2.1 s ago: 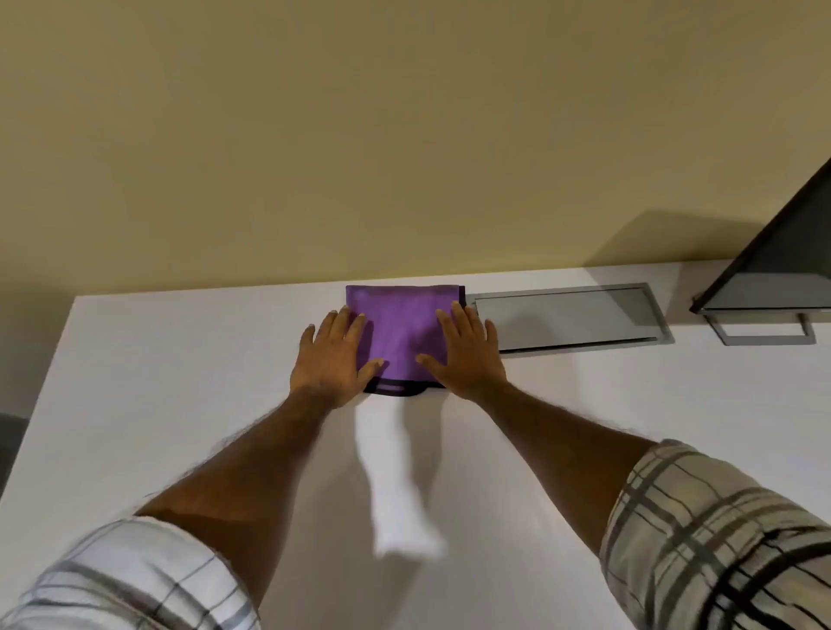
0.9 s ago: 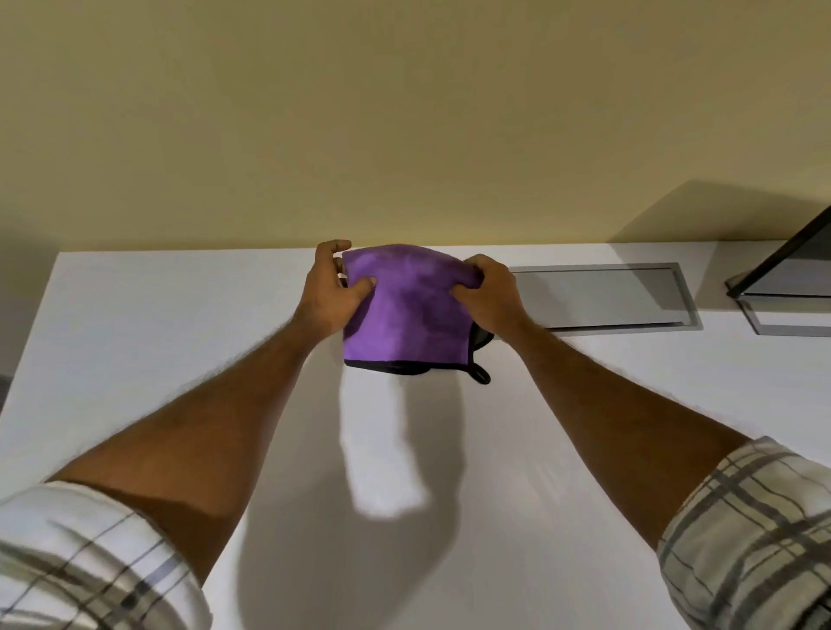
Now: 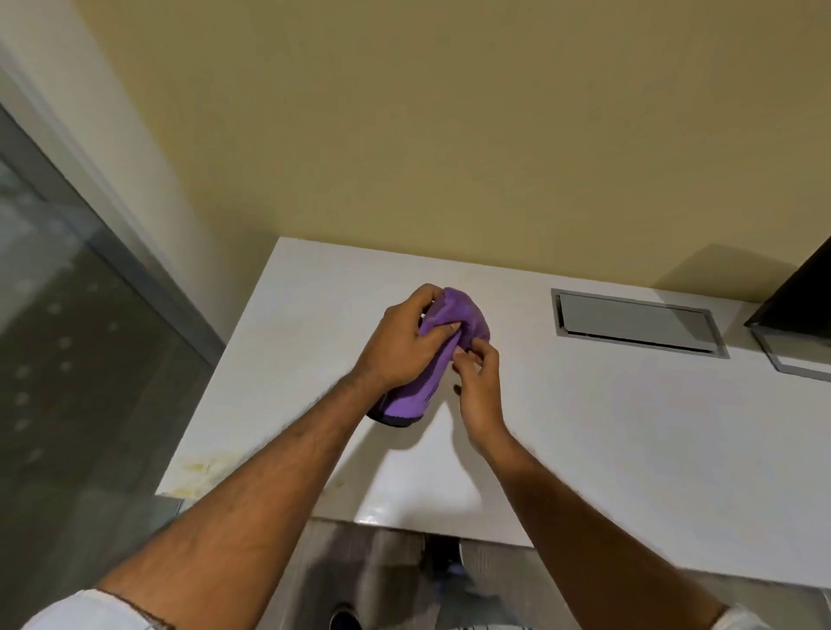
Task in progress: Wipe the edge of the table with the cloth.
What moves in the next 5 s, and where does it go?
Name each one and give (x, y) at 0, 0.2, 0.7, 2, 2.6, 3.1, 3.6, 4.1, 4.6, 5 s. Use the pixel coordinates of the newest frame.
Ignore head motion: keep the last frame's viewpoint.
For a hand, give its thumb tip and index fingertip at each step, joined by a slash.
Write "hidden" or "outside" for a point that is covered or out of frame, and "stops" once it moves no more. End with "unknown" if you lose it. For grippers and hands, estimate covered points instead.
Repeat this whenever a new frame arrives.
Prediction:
purple cloth with black trim: (435, 353) (413, 429) (411, 440) (342, 454) (329, 460) (330, 474) (331, 475) (323, 457) (307, 466) (321, 487)
left hand: (451, 327)/(451, 316) (433, 403)/(437, 385) (280, 547)/(275, 506) (199, 562)/(179, 549) (191, 580)/(172, 562) (200, 577)/(178, 560) (215, 578)/(189, 560) (205, 586)/(158, 559) (158, 596)/(125, 568) (133, 617)/(107, 579)
right hand: (450, 353)/(457, 343) (433, 386)/(408, 388) (437, 415)/(423, 416) (308, 472)/(333, 420) (286, 511)/(306, 446) (296, 530)/(303, 464) (298, 523)/(298, 465) (284, 475)/(316, 425) (267, 484)/(299, 440) (295, 525)/(306, 470)

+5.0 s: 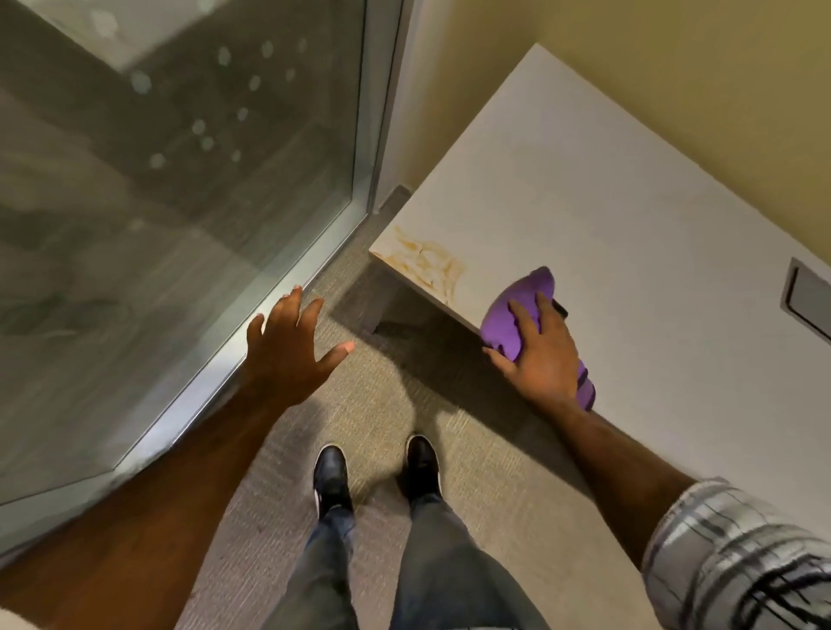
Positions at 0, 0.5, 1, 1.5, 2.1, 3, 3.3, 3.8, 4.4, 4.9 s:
purple cloth with black trim: (519, 325) (525, 344) (480, 317) (476, 311) (446, 294) (456, 303) (420, 279) (419, 274) (418, 269) (408, 268)
left hand: (349, 346)/(316, 302) (364, 356)/(339, 308) (339, 372)/(318, 317) (333, 366)/(308, 316) (335, 360)/(308, 317) (321, 360)/(288, 327) (316, 360)/(280, 322) (299, 364)/(262, 332) (292, 361)/(261, 325) (291, 366)/(257, 336)
right hand: (485, 345)/(512, 302) (489, 378)/(513, 320) (464, 352)/(477, 302) (452, 328)/(472, 287) (421, 305)/(448, 255) (427, 310)/(452, 263) (395, 289)/(412, 236) (389, 291)/(416, 222) (385, 285)/(411, 215) (371, 277)/(375, 245)

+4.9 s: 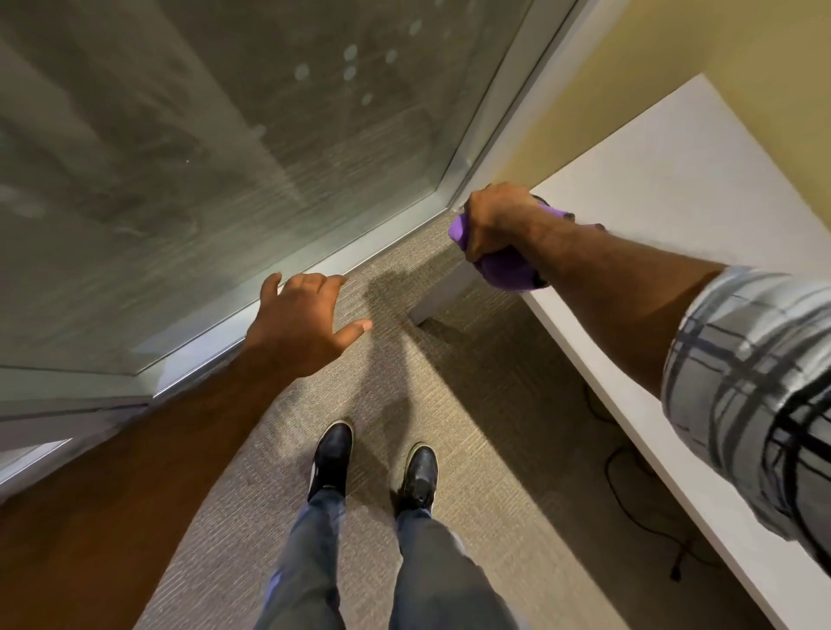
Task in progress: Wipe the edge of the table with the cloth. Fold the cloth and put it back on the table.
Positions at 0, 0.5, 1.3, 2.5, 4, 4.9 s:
purple cloth with black trim: (509, 260) (552, 298) (592, 353) (546, 281) (767, 536) outside
left hand: (368, 319)/(340, 278) (376, 333)/(349, 294) (390, 336)/(363, 297) (453, 340)/(423, 298) (818, 535)/(772, 488) outside
right hand: (468, 257)/(481, 226) (512, 347)/(533, 273) (554, 397)/(590, 330) (512, 315)/(537, 252) (752, 507)/(805, 494) outside

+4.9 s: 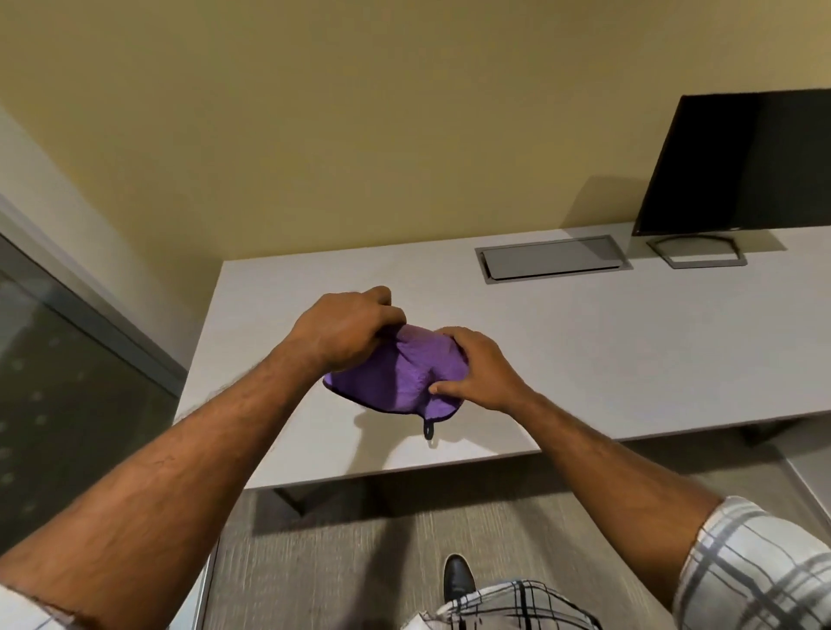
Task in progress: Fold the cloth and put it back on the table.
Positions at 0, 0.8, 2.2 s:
purple cloth with black trim: (400, 373) (434, 286) (431, 262)
left hand: (388, 322)/(399, 320) (392, 261)/(396, 259) (433, 289)/(421, 265)
right hand: (427, 385)/(438, 336) (481, 266)/(474, 255) (436, 283)/(440, 262)

